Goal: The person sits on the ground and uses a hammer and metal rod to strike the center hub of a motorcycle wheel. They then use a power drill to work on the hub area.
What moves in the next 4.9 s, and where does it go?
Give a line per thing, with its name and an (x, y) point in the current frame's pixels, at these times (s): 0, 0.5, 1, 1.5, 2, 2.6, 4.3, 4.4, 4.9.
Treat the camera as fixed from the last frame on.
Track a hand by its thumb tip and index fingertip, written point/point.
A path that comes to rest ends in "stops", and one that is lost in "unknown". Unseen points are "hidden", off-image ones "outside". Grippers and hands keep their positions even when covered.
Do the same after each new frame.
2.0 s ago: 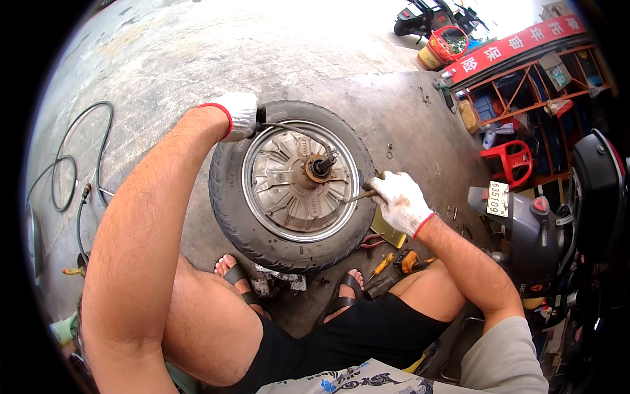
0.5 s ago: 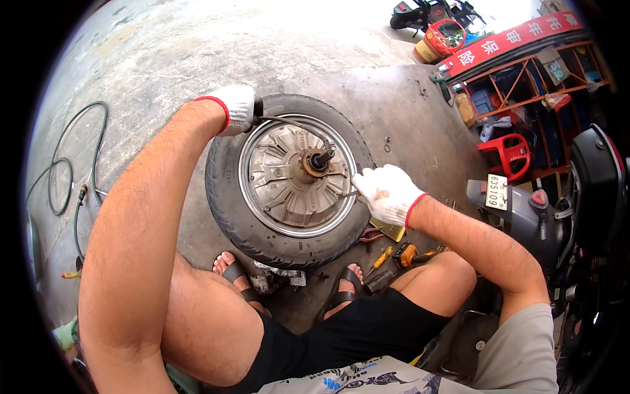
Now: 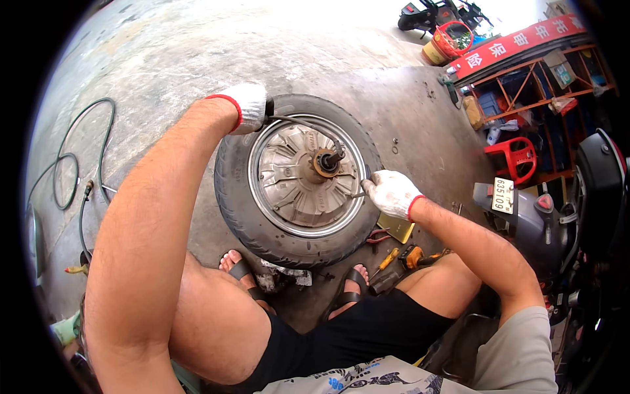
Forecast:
long metal rod with flat head: hidden hidden hidden hidden (348, 244) (348, 244) (390, 173) (376, 134) (341, 81)
small metal hex wrench: (358, 195) (359, 195) (357, 195) (383, 180) (368, 262) (357, 311) hidden hidden hidden
black hub motor cable: (301, 122) (301, 123) (301, 121) (296, 122) (292, 120) (267, 115) (267, 115) hidden hidden
left hand: (252, 119)/(258, 119) (253, 120)/(254, 120) (252, 119)/(254, 120) (252, 121)/(255, 114) (304, 110)/(316, 105) (331, 290)/(332, 284) (405, 212)/(397, 203) (399, 170)/(391, 161) (362, 102)/(366, 100)
right hand: (364, 189)/(374, 191) (368, 192)/(376, 193) (367, 195)/(372, 192) (397, 180)/(400, 178) (395, 285)/(391, 279) (357, 317)/(360, 316) (385, 284)/(395, 275) (388, 281)/(397, 272) (395, 278)/(401, 268)

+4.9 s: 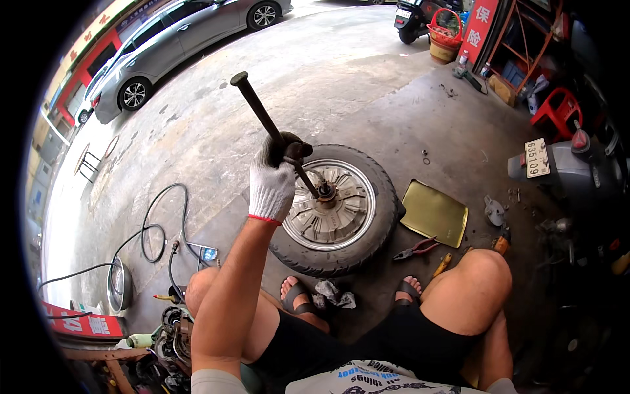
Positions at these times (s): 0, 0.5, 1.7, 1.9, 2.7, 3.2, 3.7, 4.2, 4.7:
wooden-handled hammer: hidden hidden outside outside (483, 83) (484, 96) hidden (441, 39) (454, 91)
long metal rod with flat head: (279, 140) (291, 135) (289, 132) (299, 134) (325, 120) (322, 122) (335, 121) (321, 119) (291, 113)
left hand: (295, 145)/(299, 142) (305, 141)/(309, 139) (303, 149)/(302, 146) (315, 147)/(319, 142) (335, 133)/(338, 130) (330, 135)/(335, 131) (342, 137)/(344, 132) (332, 132)/(334, 128) (304, 129)/(308, 125)
right hand: (447, 282)/(455, 271) (452, 278)/(458, 267) outside unknown

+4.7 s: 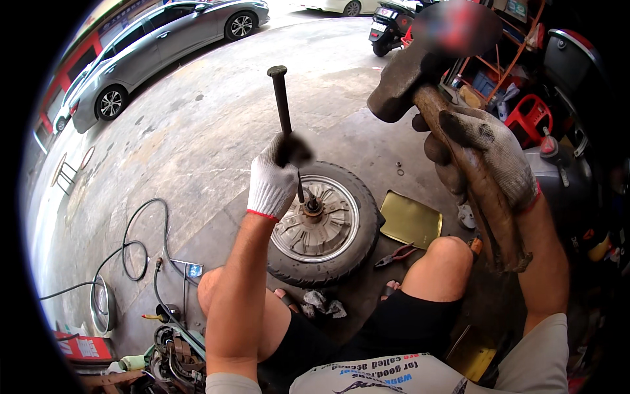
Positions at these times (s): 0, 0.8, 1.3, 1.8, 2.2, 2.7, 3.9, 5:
wooden-handled hammer: (448, 133) (444, 144) (440, 127) (385, 73) (433, 102) (454, 139) (412, 119) (442, 346)
long metal rod with flat head: (287, 134) (298, 140) (303, 142) (289, 147) (297, 142) (320, 148) (290, 159) (159, 188)
left hand: (300, 150)/(304, 146) (307, 154)/(309, 152) (312, 156)/(313, 153) (299, 161)/(301, 156) (311, 158)/(314, 155) (328, 162)/(330, 160) (320, 170)/(320, 167) (167, 171)/(169, 172)
right hand: (447, 109)/(424, 120) (438, 126)/(422, 142) (429, 104)/(416, 121) (318, 35)/(324, 61) (419, 75)/(405, 97) (448, 116)/(432, 126) (405, 91)/(394, 116) (435, 349)/(443, 347)

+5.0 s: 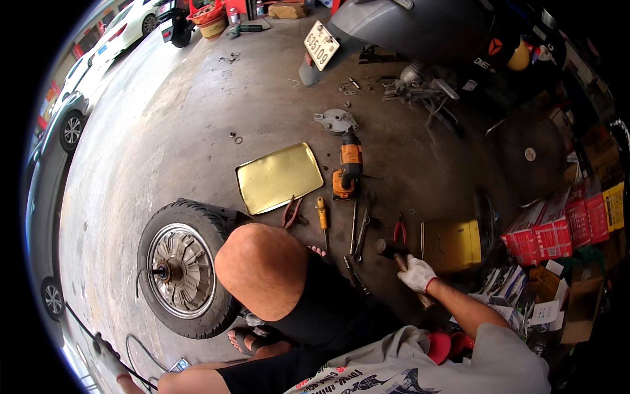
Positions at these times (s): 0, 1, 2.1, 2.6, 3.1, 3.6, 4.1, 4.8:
long metal rod with flat head: (106, 351) (196, 349) hidden hidden hidden hidden hidden hidden
small metal hex wrench: hidden hidden (198, 269) (197, 274) (200, 278) (201, 272) (198, 270) (144, 239)
black hub motor cable: (138, 278) (138, 278) (149, 256) (151, 248) (153, 245) (152, 247) (153, 244) (151, 249)
left hand: (98, 337)/(100, 333) (207, 334)/(204, 335) (117, 299)/(115, 290) (112, 294)/(110, 285) (110, 288)/(107, 279) stops
right hand: (398, 276)/(407, 264) (377, 284)/(376, 281) (202, 264)/(193, 263) (202, 268)/(191, 268) (201, 281)/(195, 269) (206, 275)/(200, 260) (205, 271)/(203, 265) (144, 236)/(145, 228)

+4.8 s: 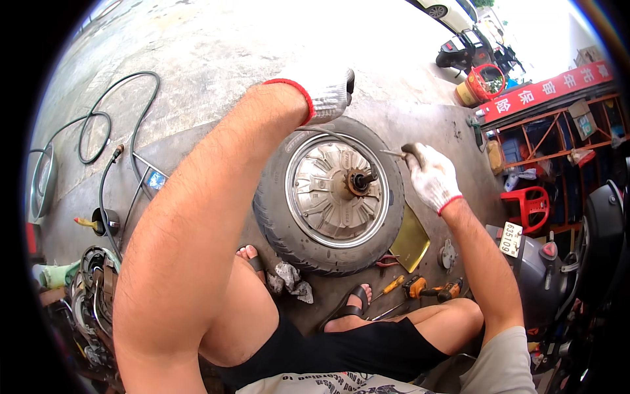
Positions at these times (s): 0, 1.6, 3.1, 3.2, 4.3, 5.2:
small metal hex wrench: (393, 153) (343, 144) (318, 188) (316, 189) hidden (324, 166)
right hand: (402, 158)/(407, 156) (356, 136)/(351, 132) (319, 177)/(323, 171) (319, 177)/(323, 171) (313, 184)/(318, 175) (342, 163)/(343, 160)

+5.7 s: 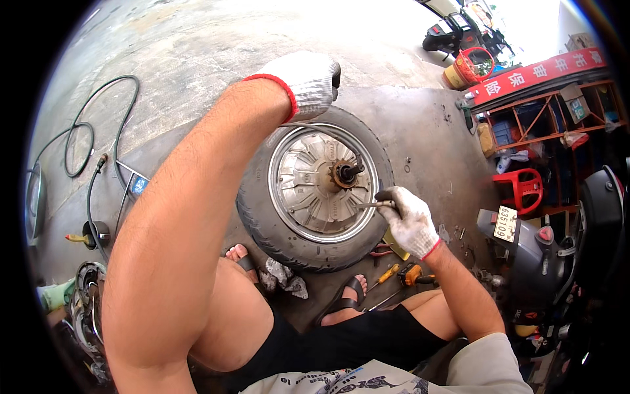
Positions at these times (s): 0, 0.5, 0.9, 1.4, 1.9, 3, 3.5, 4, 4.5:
small metal hex wrench: (375, 204) (308, 207) (294, 209) (290, 207) hidden (299, 206) (334, 224) (330, 228) (328, 226)
left hand: (332, 93)/(329, 88) (323, 88)/(316, 81) (317, 83)/(322, 82) (318, 83)/(325, 79) (317, 83)/(327, 78) (325, 84)/(327, 85) (320, 85)/(329, 81) (319, 86)/(326, 81) (324, 87)/(327, 84)
right hand: (384, 206)/(384, 197) (316, 214)/(312, 200) (313, 213)/(305, 203) (303, 214)/(309, 203) (303, 215)/(306, 205) (303, 210)/(310, 198) (340, 227)/(345, 221) (341, 233)/(341, 224) (328, 231)/(337, 225)

